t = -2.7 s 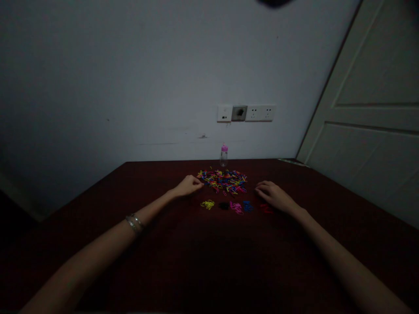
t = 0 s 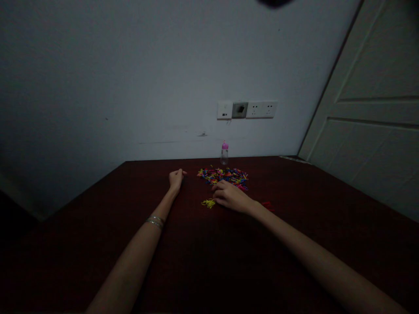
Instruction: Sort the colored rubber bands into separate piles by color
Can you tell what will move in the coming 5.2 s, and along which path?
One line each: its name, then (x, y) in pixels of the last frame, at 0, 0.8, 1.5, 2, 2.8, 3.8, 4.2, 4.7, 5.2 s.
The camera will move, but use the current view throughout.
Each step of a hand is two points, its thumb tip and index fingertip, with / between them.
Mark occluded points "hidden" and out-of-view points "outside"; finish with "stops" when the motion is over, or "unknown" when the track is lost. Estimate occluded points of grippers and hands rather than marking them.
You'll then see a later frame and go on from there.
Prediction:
pink rubber band: hidden hidden (226, 190) (224, 189) (236, 204) hidden hidden hidden hidden
left hand: (181, 170)/(186, 173) (189, 171)/(191, 176) (223, 190)/(225, 191) (222, 188)/(222, 190) (234, 205)/(235, 206) (191, 170)/(191, 175) stops
right hand: (215, 200)/(214, 201) (269, 181)/(267, 181) (269, 185)/(267, 185) (270, 185)/(267, 185) (270, 185)/(267, 185) (261, 185)/(258, 183) (248, 191)/(244, 186) (248, 190)/(246, 190) (249, 189)/(248, 191)

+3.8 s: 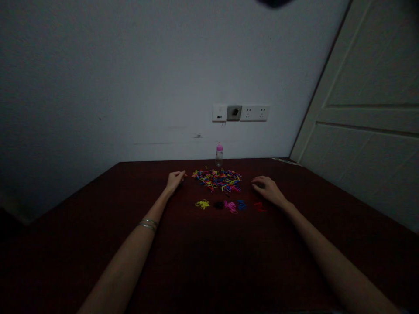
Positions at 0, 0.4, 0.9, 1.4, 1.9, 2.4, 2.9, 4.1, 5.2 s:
left hand: (185, 171)/(186, 177) (187, 173)/(187, 179) (187, 173)/(188, 179) (187, 173)/(188, 179) (187, 173)/(188, 179) (187, 173)/(188, 179) (187, 174)/(188, 180) (193, 175)/(193, 180) (220, 187)/(221, 187)
right hand: (254, 186)/(251, 184) (242, 192)/(238, 187) (242, 191)/(239, 191) (242, 190)/(241, 193) (242, 189)/(242, 191) (242, 190)/(240, 191) (243, 188)/(241, 189) (245, 190)/(241, 191) (257, 187)/(254, 187)

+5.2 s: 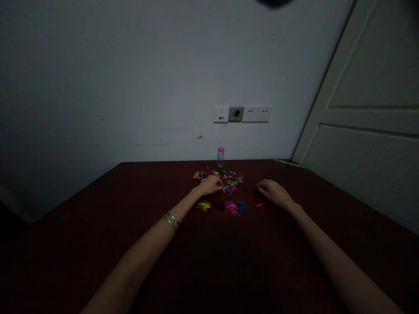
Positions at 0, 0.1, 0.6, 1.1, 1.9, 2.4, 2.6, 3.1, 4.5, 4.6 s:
yellow rubber band: (223, 189) (220, 188) (207, 201) hidden hidden hidden hidden hidden hidden hidden
black rubber band: hidden hidden hidden (245, 190) (249, 184) (222, 202) (222, 205) hidden hidden hidden
blue rubber band: hidden hidden hidden hidden hidden hidden hidden hidden (230, 192) (238, 199)
left hand: (222, 188)/(222, 188) (219, 188)/(220, 188) (205, 200)/(207, 199) (199, 179)/(197, 183) (190, 175)/(191, 181) (189, 175)/(191, 181) (189, 175)/(191, 181) (193, 180)/(193, 182) (227, 191)/(228, 193) (234, 198)/(236, 200)
right hand: (259, 189)/(256, 188) (259, 189)/(256, 188) (258, 189)/(255, 189) (247, 192)/(245, 189) (251, 185)/(248, 182) (227, 204)/(220, 199) (227, 205)/(220, 199) (260, 186)/(255, 176) (265, 188)/(257, 179) (264, 188)/(257, 179)

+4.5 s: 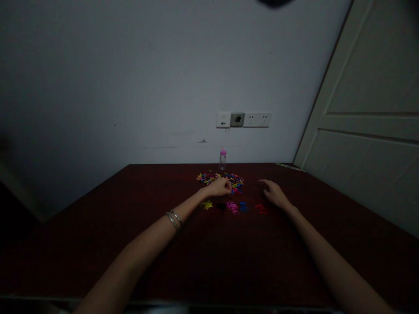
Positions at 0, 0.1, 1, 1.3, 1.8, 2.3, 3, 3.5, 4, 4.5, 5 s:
blue rubber band: (231, 193) (239, 200) hidden hidden hidden hidden hidden hidden hidden hidden hidden
blue rubber band: hidden hidden hidden hidden (243, 192) (244, 191) (246, 200) hidden hidden hidden hidden
left hand: (228, 192)/(230, 194) (235, 199)/(237, 201) (186, 174)/(187, 175) (181, 175)/(182, 176) (181, 176)/(183, 177) (180, 178)/(183, 177) (180, 177)/(183, 177) (184, 180)/(185, 179) (209, 185)/(206, 184) (216, 195)/(214, 191) (213, 193)/(214, 194)
right hand: (265, 190)/(258, 182) (265, 190)/(258, 181) (261, 190)/(256, 184) (253, 191)/(249, 189) (244, 193)/(242, 193) (245, 193)/(245, 194) (249, 198)/(247, 197) (259, 192)/(256, 191) stops

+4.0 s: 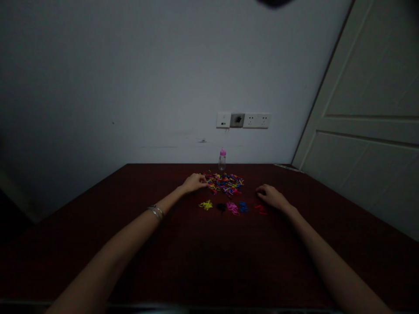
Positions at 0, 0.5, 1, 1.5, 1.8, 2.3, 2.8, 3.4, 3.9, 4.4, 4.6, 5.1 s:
pink rubber band: hidden (217, 194) (215, 193) (230, 202) (232, 204) hidden hidden hidden hidden hidden hidden hidden
red rubber band: hidden hidden hidden hidden hidden hidden (241, 195) (244, 193) (261, 208) hidden hidden hidden
left hand: (209, 185)/(206, 184) (216, 196)/(214, 192) (212, 194)/(213, 194) (227, 202)/(227, 203) (230, 205)/(231, 204) (197, 179)/(199, 180) (194, 178)/(196, 180) (194, 179)/(196, 181) (194, 179)/(197, 181) (194, 179)/(197, 182) (194, 180)/(197, 183) (209, 191)/(210, 192)
right hand: (259, 194)/(256, 193) (258, 194)/(255, 192) (258, 194)/(255, 192) (258, 194)/(255, 192) (258, 194)/(255, 192) (251, 192)/(249, 192) (242, 197)/(240, 196) (246, 194)/(246, 197) (264, 207)/(264, 210) (259, 193)/(257, 195) stops

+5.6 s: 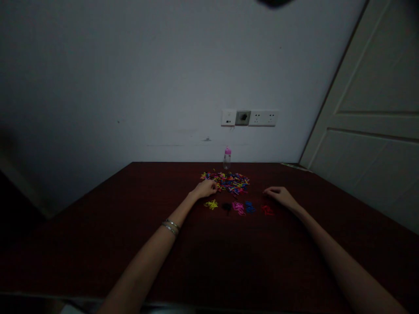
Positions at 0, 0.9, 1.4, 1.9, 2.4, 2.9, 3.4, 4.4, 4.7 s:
black rubber band: (217, 190) (222, 199) hidden hidden hidden hidden hidden hidden hidden
black rubber band: hidden hidden hidden hidden (236, 198) (238, 197) (239, 196) (229, 212) hidden
left hand: (215, 191)/(216, 192) (220, 198)/(221, 198) (197, 176)/(196, 179) (195, 177)/(195, 181) stops
right hand: (266, 192)/(263, 195) (265, 192)/(264, 195) (265, 192)/(262, 195) (251, 194)/(249, 196) (236, 198)/(239, 201) (239, 197)/(241, 200) (240, 195)/(242, 198) (233, 215)/(234, 214) (243, 192)/(245, 195)

